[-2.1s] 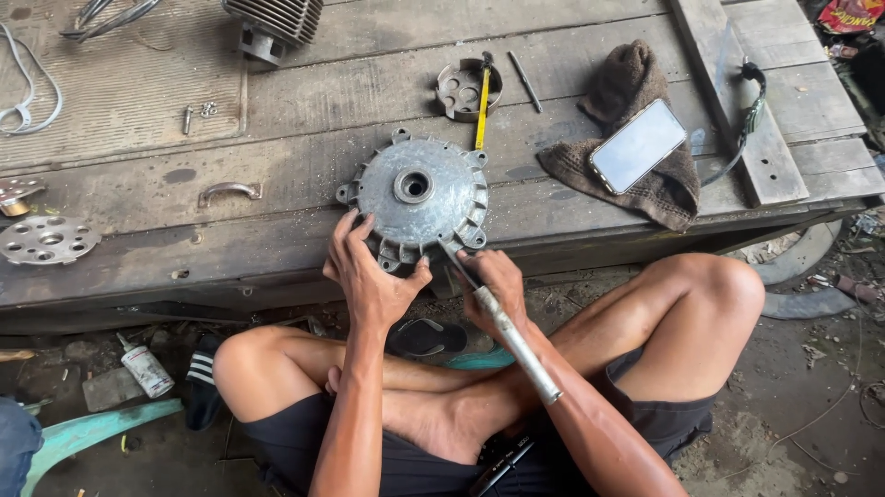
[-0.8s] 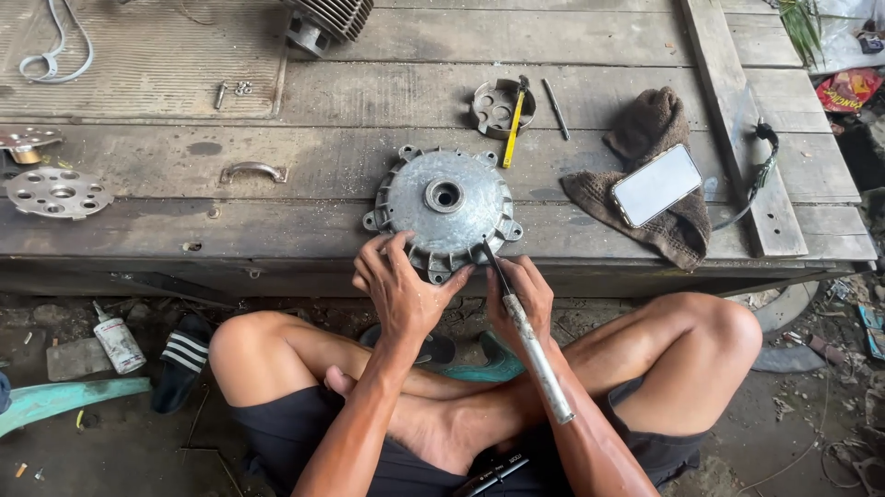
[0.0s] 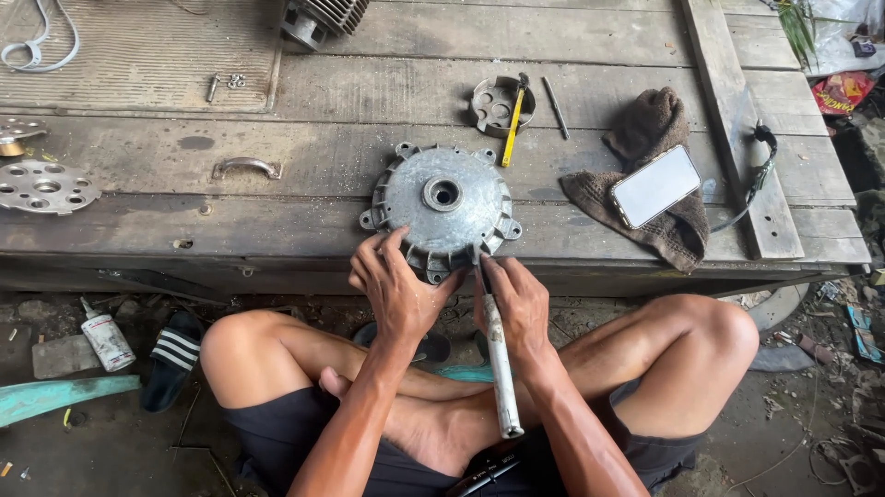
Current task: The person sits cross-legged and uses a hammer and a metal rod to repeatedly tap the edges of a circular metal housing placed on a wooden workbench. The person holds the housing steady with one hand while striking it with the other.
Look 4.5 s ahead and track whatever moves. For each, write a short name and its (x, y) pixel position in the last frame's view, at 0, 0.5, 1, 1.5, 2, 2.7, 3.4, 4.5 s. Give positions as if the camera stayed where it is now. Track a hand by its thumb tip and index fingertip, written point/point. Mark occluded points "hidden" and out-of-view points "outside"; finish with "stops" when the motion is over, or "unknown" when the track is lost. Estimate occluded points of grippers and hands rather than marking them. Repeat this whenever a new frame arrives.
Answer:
scraper blade with metal pipe handle: (496, 345) (483, 339) (543, 328) (531, 341) (532, 345) (533, 332) (523, 331) (503, 338)
left hand: (468, 272)/(407, 232) (474, 268)/(407, 236) (464, 283)/(406, 237) (455, 289)/(374, 211) (455, 294)/(385, 213) (450, 291)/(391, 214) (455, 291)/(391, 215) (475, 286)/(397, 223)
right hand: (483, 274)/(482, 263) (485, 273)/(484, 260) (498, 261)/(494, 262) (491, 269)/(487, 270) (490, 280)/(487, 278) (481, 267)/(477, 263) stops

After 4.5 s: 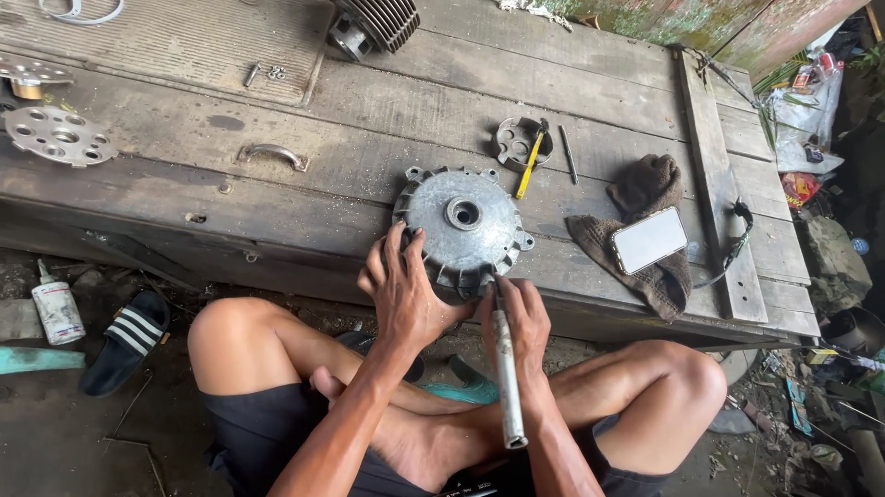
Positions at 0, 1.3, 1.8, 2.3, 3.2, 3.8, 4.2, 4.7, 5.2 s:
scraper blade with metal pipe handle: (505, 358) (536, 354) (542, 355) (564, 339) (566, 322) (519, 340) (550, 320) (574, 321) (584, 282)
right hand: (489, 289)/(491, 278) (500, 292)/(500, 279) (507, 287)/(507, 274) (516, 277)/(511, 271) (519, 268)/(519, 263) (506, 279)/(506, 267) (515, 264)/(516, 257) (513, 275)/(502, 278) (510, 267)/(512, 272)

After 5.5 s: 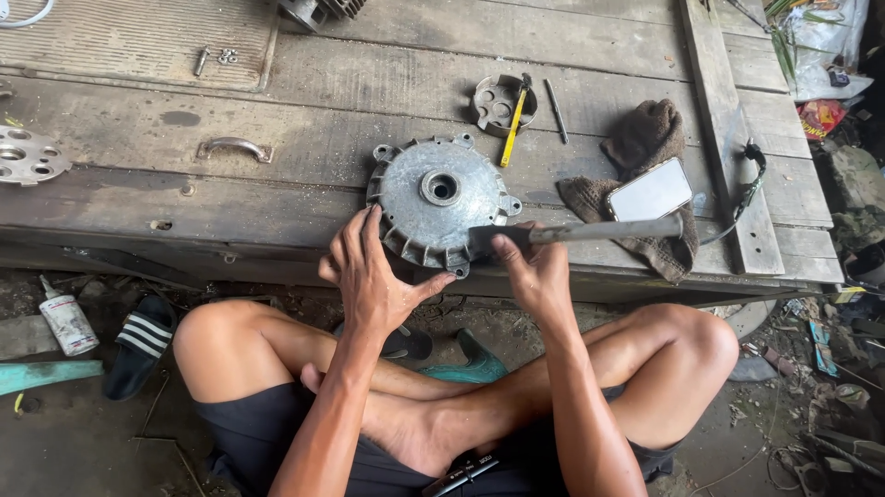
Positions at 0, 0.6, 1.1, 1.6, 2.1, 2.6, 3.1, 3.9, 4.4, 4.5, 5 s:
scraper blade with metal pipe handle: (574, 233) (575, 230) (591, 246) (568, 261) (546, 224) (515, 230) (612, 263) (597, 282) (547, 351) (534, 354) (509, 347)
left hand: (451, 282)/(378, 207) (449, 282)/(378, 207) (438, 276)/(377, 207) (456, 274)/(382, 232) (450, 283)/(384, 237) (444, 283)/(382, 246) stops
right hand: (502, 239)/(508, 245) (492, 236)/(493, 245) (513, 234)/(510, 235) (498, 260)/(498, 254) (491, 249)/(498, 258) (487, 252)/(492, 260) (527, 254)/(524, 252) (516, 259)/(516, 262) (489, 280)/(496, 275) (481, 282)/(483, 267) (477, 279)/(486, 292)

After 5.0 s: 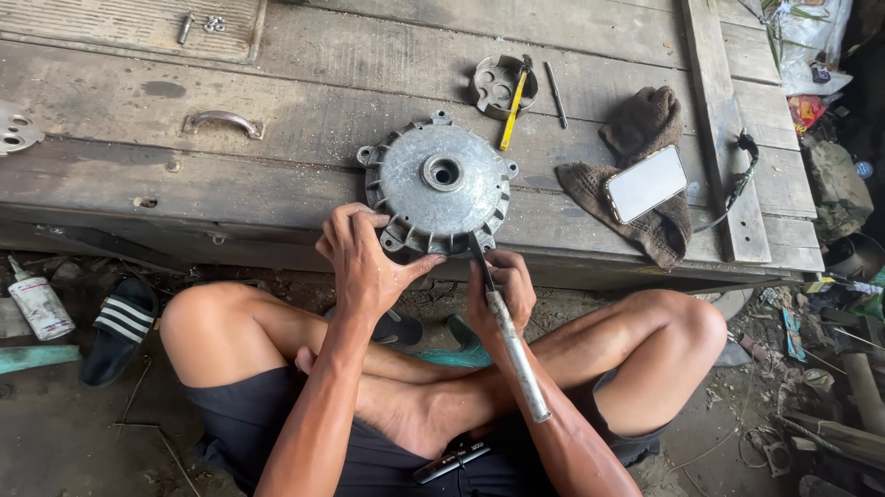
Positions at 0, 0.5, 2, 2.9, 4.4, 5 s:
scraper blade with metal pipe handle: (507, 331) (490, 338) (503, 335) (498, 331) (494, 336) (505, 337)
left hand: (438, 266)/(384, 228) (430, 268)/(383, 230) (428, 261)/(389, 228) (435, 260)/(394, 230) (460, 255)/(406, 242) (458, 254)/(407, 241)

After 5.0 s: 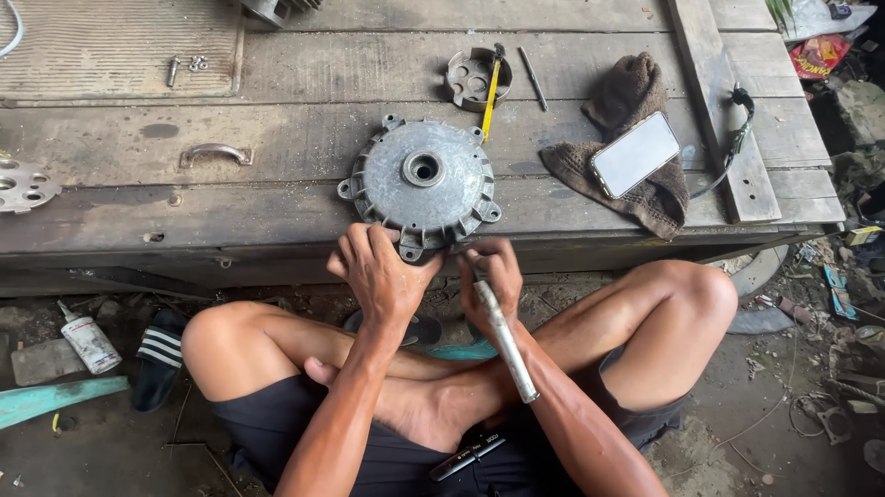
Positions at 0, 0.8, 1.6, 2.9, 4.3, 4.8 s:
scraper blade with metal pipe handle: (501, 326) (472, 323) (483, 317) (486, 314) (486, 326) (474, 322)
left hand: (447, 250)/(393, 243) (437, 259)/(394, 243) (433, 255)/(395, 243) (435, 256)/(399, 244) (423, 266)/(349, 190) (424, 266)/(356, 175)
right hand: (464, 256)/(471, 262) (450, 261)/(455, 275) (462, 258)/(463, 272) (466, 251)/(466, 270) (452, 266)/(462, 286) (451, 258)/(460, 278)

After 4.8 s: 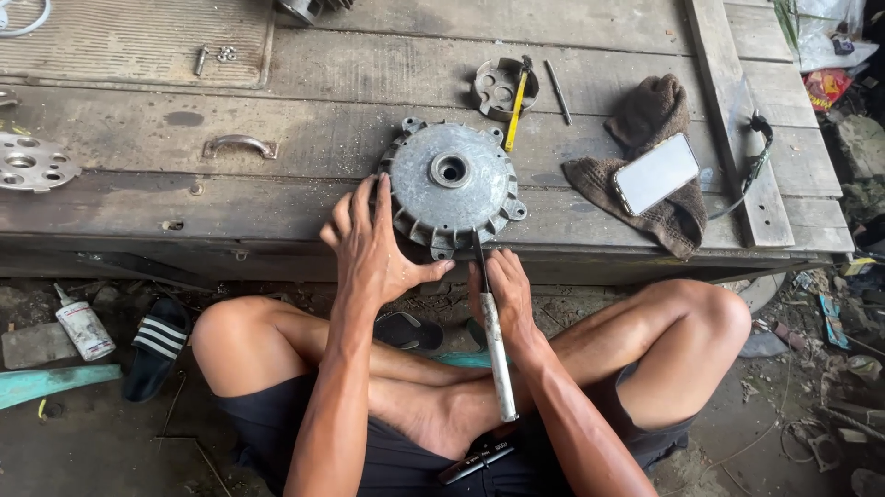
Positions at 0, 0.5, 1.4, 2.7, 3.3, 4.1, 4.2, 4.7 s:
left hand: (447, 271)/(385, 176) (458, 274)/(386, 185) (468, 274)/(387, 187) (462, 276)/(387, 188) (460, 274)/(387, 187) (464, 272)/(387, 191) stops

